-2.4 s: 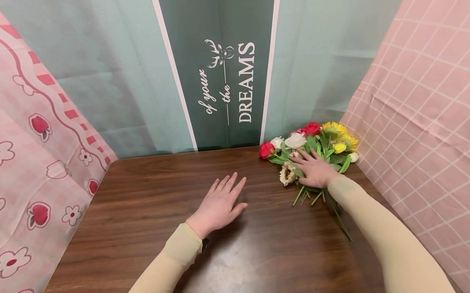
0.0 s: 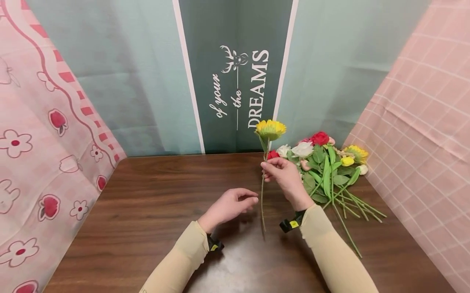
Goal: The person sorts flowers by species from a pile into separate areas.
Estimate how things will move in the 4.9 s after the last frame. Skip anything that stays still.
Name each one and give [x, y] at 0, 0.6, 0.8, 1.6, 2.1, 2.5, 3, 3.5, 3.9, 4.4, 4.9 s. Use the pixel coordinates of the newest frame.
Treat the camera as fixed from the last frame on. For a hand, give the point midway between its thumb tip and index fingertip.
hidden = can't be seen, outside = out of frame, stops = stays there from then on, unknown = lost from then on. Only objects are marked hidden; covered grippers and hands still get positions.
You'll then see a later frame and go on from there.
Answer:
yellow sunflower: [264, 162] [257, 164] [255, 166] [232, 166] [130, 173] [125, 179] [130, 178] stops
left hand: [263, 201] [260, 203] [260, 201] [231, 195] [129, 200] [116, 207] [150, 183] [255, 191] [293, 210] unknown
right hand: [269, 164] [263, 168] [262, 169] [256, 171] [245, 180] [245, 182] [252, 177] [295, 164] [345, 163] [339, 171] [341, 173]

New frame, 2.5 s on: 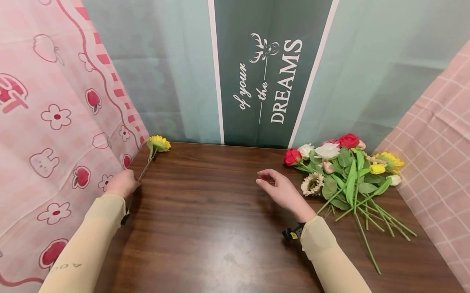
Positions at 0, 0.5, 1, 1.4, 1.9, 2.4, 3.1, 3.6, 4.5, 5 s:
pink tulip with narrow leaves: [359, 173] [359, 173] [359, 173] [359, 173] [359, 170] [361, 172] [327, 159] [275, 159] [272, 163] [250, 166]
left hand: [139, 187] [171, 169] [272, 189] [310, 214] unknown
right hand: [262, 178] [270, 175] [318, 166] [374, 171] [366, 179] [367, 181] [330, 165] [278, 166] [275, 168] [270, 169]

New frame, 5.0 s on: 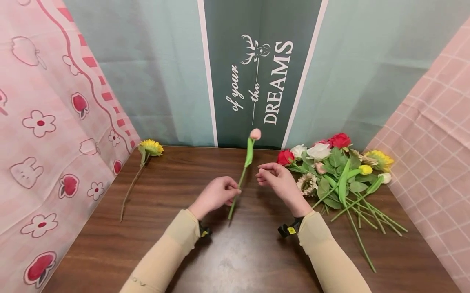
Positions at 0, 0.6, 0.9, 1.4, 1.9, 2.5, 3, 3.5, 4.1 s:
pink tulip with narrow leaves: [245, 169] [186, 175] [187, 176] [192, 175] stops
white tulip: [364, 196] [364, 196] [364, 196] [364, 196] [364, 196] [364, 196] [363, 195] [368, 194] [344, 168]
left hand: [242, 193] [184, 194] [184, 193] [201, 181] [261, 195] [318, 235] [336, 244] [335, 243] [308, 211]
right hand: [264, 170] [231, 185] [230, 188] [262, 179] [332, 167] [368, 185] [377, 200] [377, 196] [344, 174]

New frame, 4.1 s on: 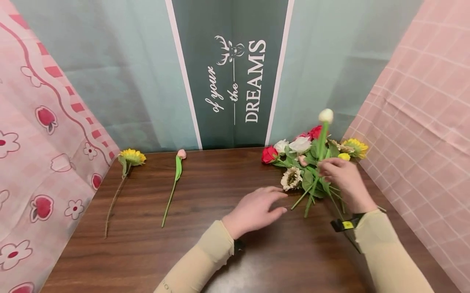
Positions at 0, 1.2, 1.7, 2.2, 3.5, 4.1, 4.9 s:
white tulip: [320, 160] [248, 163] [243, 166] [176, 179] [180, 180] stops
yellow tulip: [339, 160] [339, 160] [339, 160] [339, 160] [339, 160] [320, 168] [321, 171]
left hand: [293, 204] [255, 190] [245, 190] [176, 193] [212, 187] [283, 214] [303, 225]
right hand: [324, 165] [256, 165] [251, 166] [222, 180] [270, 166] [325, 174] [325, 178]

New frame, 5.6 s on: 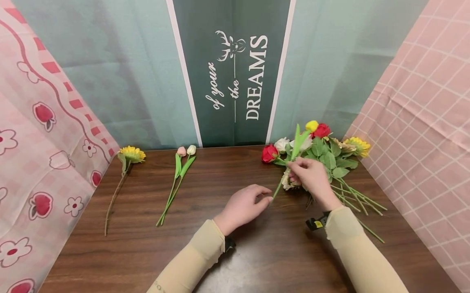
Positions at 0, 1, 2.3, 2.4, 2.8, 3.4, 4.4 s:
yellow tulip: [292, 160] [253, 166] [221, 170] [204, 171] [172, 179] [173, 186] [172, 184]
pink tulip with spread leaves: [319, 185] [319, 185] [319, 185] [319, 185] [319, 185] [319, 185] [326, 191]
left hand: [278, 197] [256, 196] [223, 192] [207, 191] [176, 196] [177, 197] [280, 217]
right hand: [293, 166] [260, 165] [245, 173] [240, 177] [222, 190] [229, 196] [335, 190]

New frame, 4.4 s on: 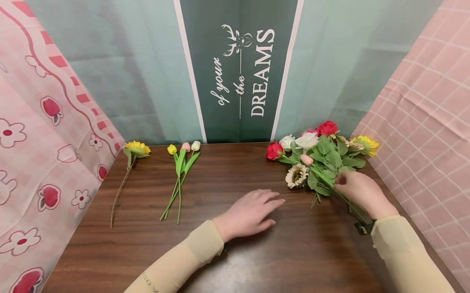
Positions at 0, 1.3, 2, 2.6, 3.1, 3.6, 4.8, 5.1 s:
pink tulip with spread leaves: [333, 186] [287, 161] [261, 156] [259, 158] [245, 161] [183, 167] [182, 174] [182, 174]
left hand: [285, 213] [278, 201] [265, 193] [263, 191] [247, 189] [188, 189] [199, 188] [240, 195]
right hand: [342, 187] [294, 169] [266, 158] [265, 159] [256, 163] [220, 184] [238, 187] [281, 165]

